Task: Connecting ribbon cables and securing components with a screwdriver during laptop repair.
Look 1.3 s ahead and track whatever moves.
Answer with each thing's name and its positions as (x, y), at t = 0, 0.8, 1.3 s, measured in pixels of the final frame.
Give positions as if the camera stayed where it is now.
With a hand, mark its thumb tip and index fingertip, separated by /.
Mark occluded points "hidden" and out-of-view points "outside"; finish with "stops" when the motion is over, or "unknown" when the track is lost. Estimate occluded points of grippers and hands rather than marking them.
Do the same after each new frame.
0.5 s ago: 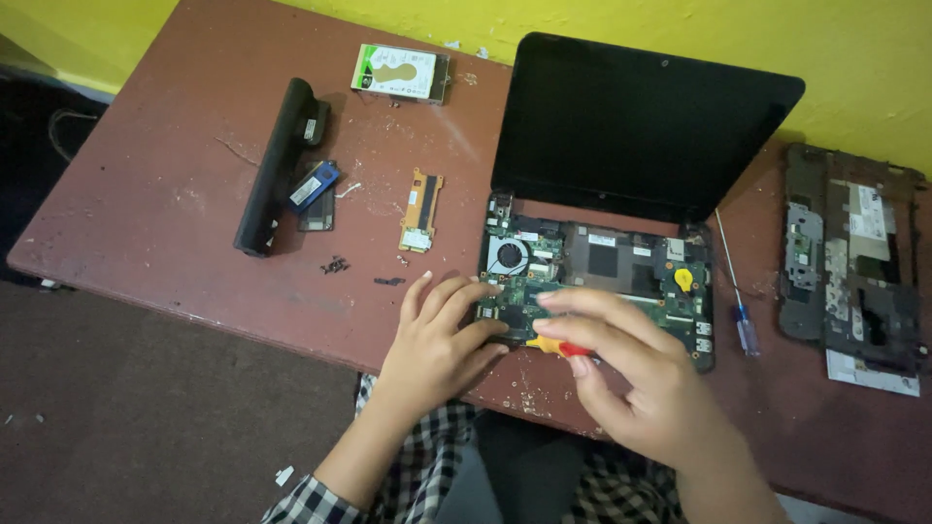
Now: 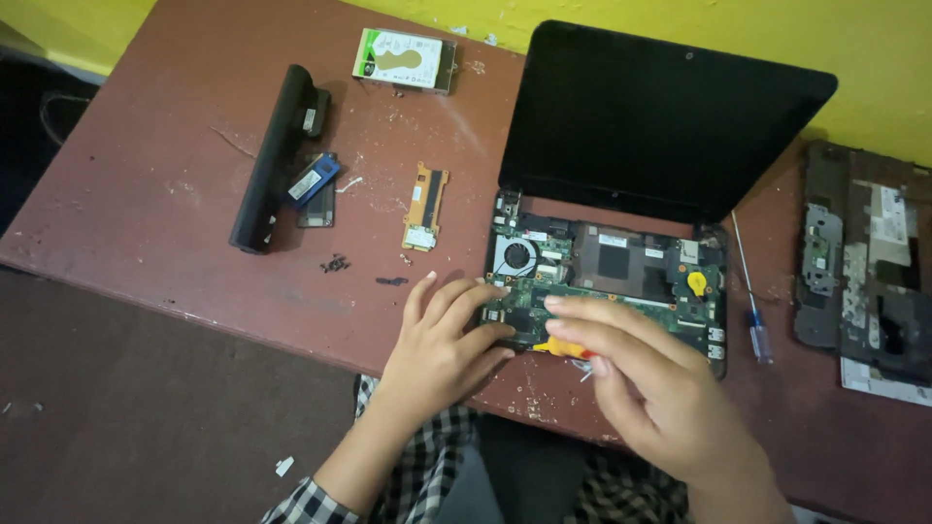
yellow screwdriver with red cap: (559, 346) (565, 358) (652, 362)
left hand: (512, 347)/(503, 331) (512, 348)/(508, 328) (383, 303)/(392, 295)
right hand: (594, 356)/(547, 331) (553, 371)/(551, 350) (680, 378)/(695, 362)

